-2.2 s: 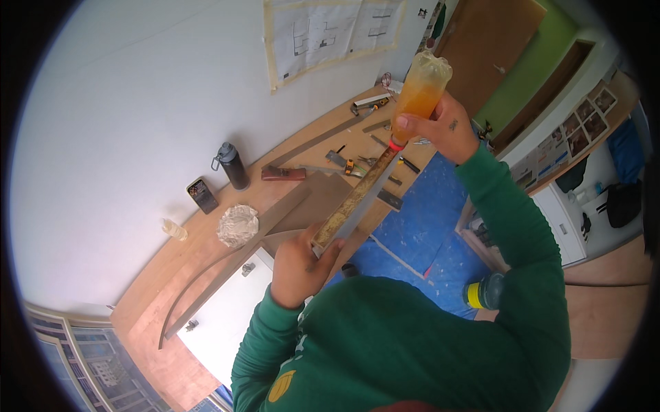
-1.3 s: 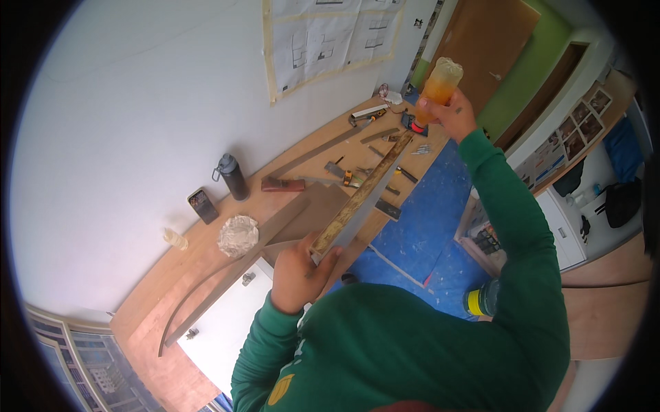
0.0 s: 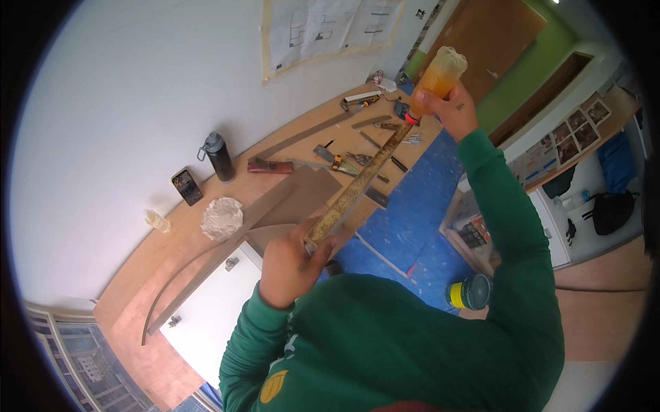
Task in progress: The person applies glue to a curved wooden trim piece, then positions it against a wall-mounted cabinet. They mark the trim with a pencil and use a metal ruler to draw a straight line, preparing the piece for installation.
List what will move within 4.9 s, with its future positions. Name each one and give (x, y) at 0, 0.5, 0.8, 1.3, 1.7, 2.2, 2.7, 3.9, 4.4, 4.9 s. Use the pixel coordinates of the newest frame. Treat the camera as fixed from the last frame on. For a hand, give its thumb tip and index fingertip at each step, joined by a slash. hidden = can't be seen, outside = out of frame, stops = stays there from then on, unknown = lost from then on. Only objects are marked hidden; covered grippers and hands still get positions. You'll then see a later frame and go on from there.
glue bottle with red cap: (435, 83) (420, 91) (420, 90) (419, 95) (429, 91) (434, 86) (428, 101) (355, 143) stops
white cabinet door with hinges: (358, 187) (350, 191) (351, 190) (350, 190) (351, 187) (355, 188) (347, 199) (339, 213) (333, 208) (326, 238)
left hand: (330, 242)/(318, 219) (330, 242)/(317, 217) (330, 242)/(318, 215) (328, 240)/(316, 214) (328, 241)/(315, 224) (330, 244)/(318, 219) (330, 248)/(317, 227) (317, 252)/(265, 248) (313, 249)/(261, 245) (300, 260)/(249, 263)
right hand: (417, 94)/(422, 83) (405, 100)/(409, 87) (405, 99)/(409, 86) (403, 107)/(407, 90) (415, 99)/(420, 85) (415, 99)/(419, 86) (445, 95)/(422, 90) (351, 139)/(348, 145) (349, 137)/(347, 143) (355, 139)/(350, 144)

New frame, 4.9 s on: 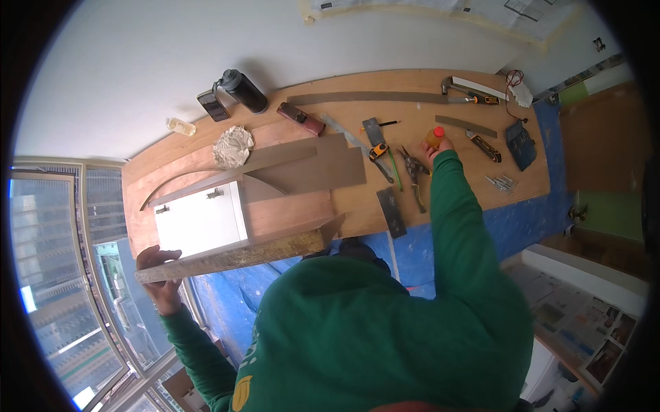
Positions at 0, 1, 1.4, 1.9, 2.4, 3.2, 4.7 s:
white cabinet door with hinges: (242, 255) (254, 237) (271, 224) (289, 200) (244, 230) (85, 167) (103, 148)
left hand: (178, 272)/(154, 245) (187, 267)/(160, 243) (193, 266)/(165, 242) (191, 267)/(171, 245) (114, 297)/(101, 259) (46, 223)/(39, 212) (77, 149)/(77, 144)
right hand: (437, 134)/(428, 136) (406, 166)/(404, 170) (335, 249)/(324, 208) (322, 234)/(330, 208) (245, 328)/(274, 303) (96, 188)/(114, 181) (118, 176)/(126, 153)

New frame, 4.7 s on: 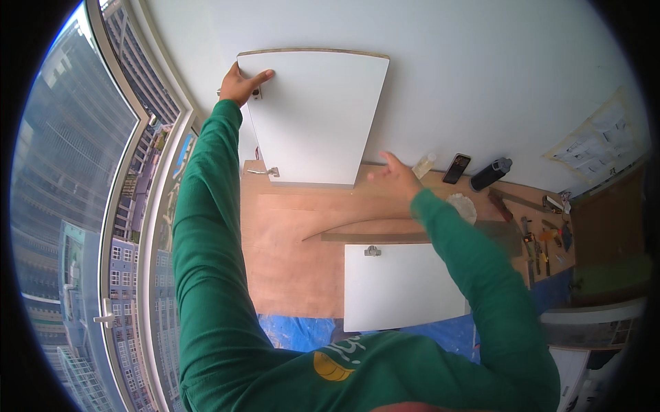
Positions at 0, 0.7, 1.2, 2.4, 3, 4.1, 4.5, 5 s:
left hand: (272, 73)/(249, 68) (274, 64)/(253, 61) (233, 63)/(214, 63) unknown
right hand: (370, 177)/(382, 156) (450, 330)/(458, 321) (441, 346)/(446, 346) (463, 383)/(459, 386) (464, 382)/(461, 386) (457, 384)/(454, 388) (470, 370)/(466, 381) (508, 303)/(509, 301)

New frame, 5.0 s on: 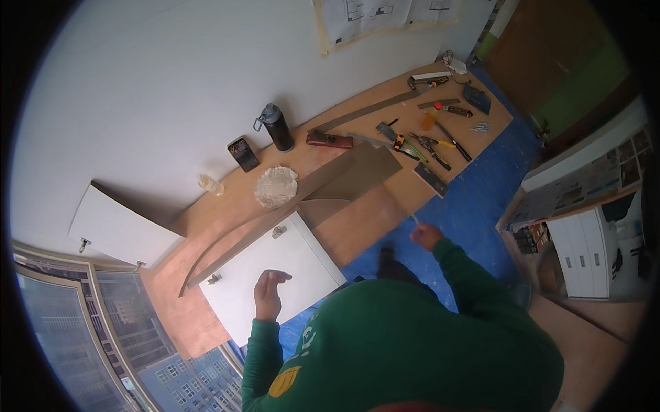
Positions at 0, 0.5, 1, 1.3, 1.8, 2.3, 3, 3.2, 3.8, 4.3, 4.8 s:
brown wood-grain trim strip: (369, 109) (369, 109) (364, 118) (361, 117) (394, 84) (349, 152) (235, 344) (230, 324) (242, 345) (317, 359) (276, 380)
left hand: (275, 274)/(283, 278) (343, 297)/(347, 303) (380, 291)/(377, 300) (387, 300)/(386, 309) (378, 310)/(380, 292) (308, 342)/(322, 337) (191, 365)/(191, 353) (167, 370)/(169, 364) (235, 355)/(241, 354) (273, 397)/(286, 396) (318, 403)/(322, 396)
right hand: (410, 235)/(414, 231) (378, 124)/(378, 121) (371, 122)/(366, 115) (373, 115)/(366, 112) (401, 80)/(396, 78) (368, 241)/(367, 229) (287, 311)/(264, 298) (275, 314)/(260, 297) (291, 355)/(294, 332) (344, 369)/(351, 351) (347, 374)/(352, 355)

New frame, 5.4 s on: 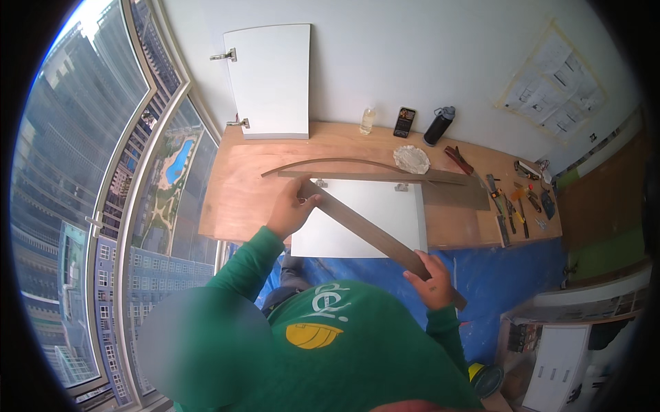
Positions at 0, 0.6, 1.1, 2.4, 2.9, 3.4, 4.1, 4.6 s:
brown wood-grain trim strip: (379, 239) (304, 79) (311, 36) stops
left hand: (317, 198)/(311, 179) (223, 63)/(223, 61) (231, 41)/(229, 42) stops
right hand: (406, 275)/(417, 251) (394, 128)/(400, 102) (388, 56)/(388, 41) (386, 51)/(391, 37) (387, 51)/(391, 39) (372, 49)/(369, 37) (333, 44)/(332, 35) (329, 37)/(333, 38)

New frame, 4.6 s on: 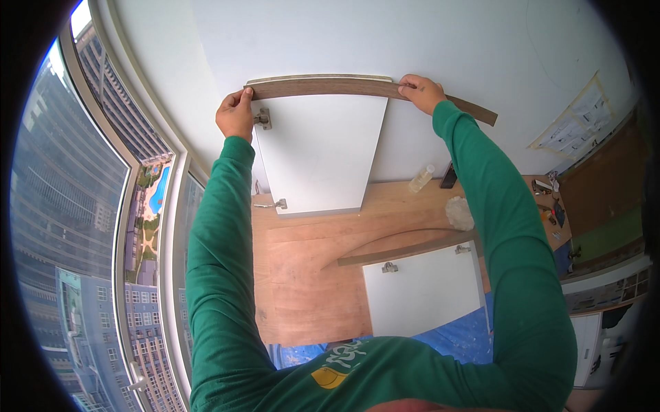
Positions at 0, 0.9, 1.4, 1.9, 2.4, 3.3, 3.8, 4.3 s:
brown wood-grain trim strip: (373, 88) (374, 87) (386, 140) (435, 282) (481, 337) (528, 342) (555, 290) (561, 281)
left hand: (248, 89)/(247, 93) (248, 89)/(247, 91) (252, 146)/(252, 148) (401, 271)/(406, 260) (489, 358)/(508, 350) (527, 343)/(526, 340) (557, 291)/(552, 293) (560, 284)/(557, 287)
right hand: (400, 90)/(400, 89) (398, 85)/(400, 89) (427, 144)/(428, 148) (466, 282)/(464, 282) (499, 347)/(494, 345) (533, 394)/(536, 392) (485, 384)/(484, 386) (496, 366)/(494, 367)

